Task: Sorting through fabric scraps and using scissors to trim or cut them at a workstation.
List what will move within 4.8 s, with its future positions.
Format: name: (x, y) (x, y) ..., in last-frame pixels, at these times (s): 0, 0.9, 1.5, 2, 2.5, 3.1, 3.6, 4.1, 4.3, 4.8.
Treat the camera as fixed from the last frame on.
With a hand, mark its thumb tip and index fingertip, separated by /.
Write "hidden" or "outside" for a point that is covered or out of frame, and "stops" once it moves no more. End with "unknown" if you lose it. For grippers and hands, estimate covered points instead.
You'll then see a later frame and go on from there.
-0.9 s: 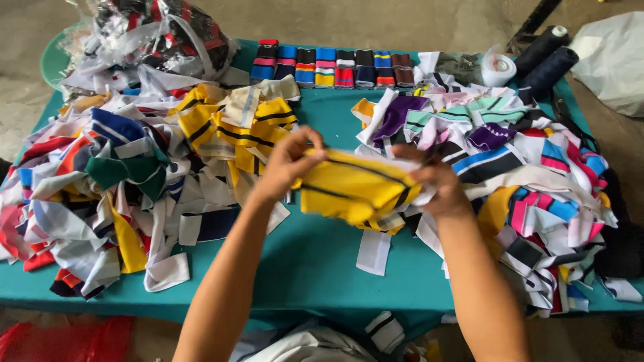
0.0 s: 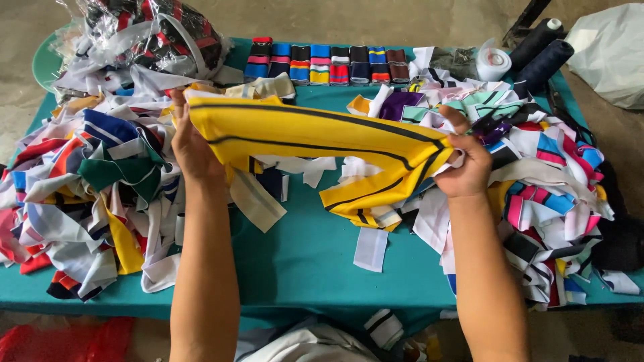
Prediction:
long yellow fabric strip with black stripes and white edge: (337, 141) (338, 187) (344, 186) (342, 185) (344, 185) (344, 187) (347, 190) stops
left hand: (191, 109)/(180, 88) (374, 196)/(377, 153) (358, 187)/(357, 163) (343, 166)/(352, 140) (337, 170)/(349, 154) (342, 179)/(354, 160) (346, 188)/(363, 167) (347, 192)/(363, 170) stops
right hand: (451, 136)/(449, 112) (365, 181)/(355, 172) (374, 157)/(374, 152) (365, 175)/(365, 180) (383, 158)/(375, 159) (369, 165)/(367, 173) (362, 168)/(364, 179) (357, 170)/(364, 186) stops

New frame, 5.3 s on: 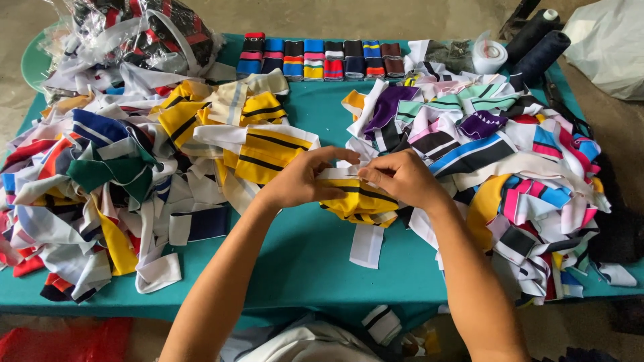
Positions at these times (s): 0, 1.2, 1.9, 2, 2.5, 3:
long yellow fabric strip with black stripes and white edge: (345, 189) (344, 171) (357, 173) (352, 176) (348, 173) (348, 185)
small black thread snips: hidden hidden (395, 147) (387, 154) (387, 150) (374, 151)
left hand: (345, 195)/(361, 159) (318, 141)/(315, 149) (361, 132)/(355, 181) (356, 139)/(352, 162) (346, 142)/(323, 127) (350, 170)/(342, 151)
right hand: (360, 169)/(364, 186) (392, 159)/(387, 160) (366, 160)/(370, 176) (358, 173)/(349, 179) (361, 161)/(361, 175) (353, 151)/(365, 172)

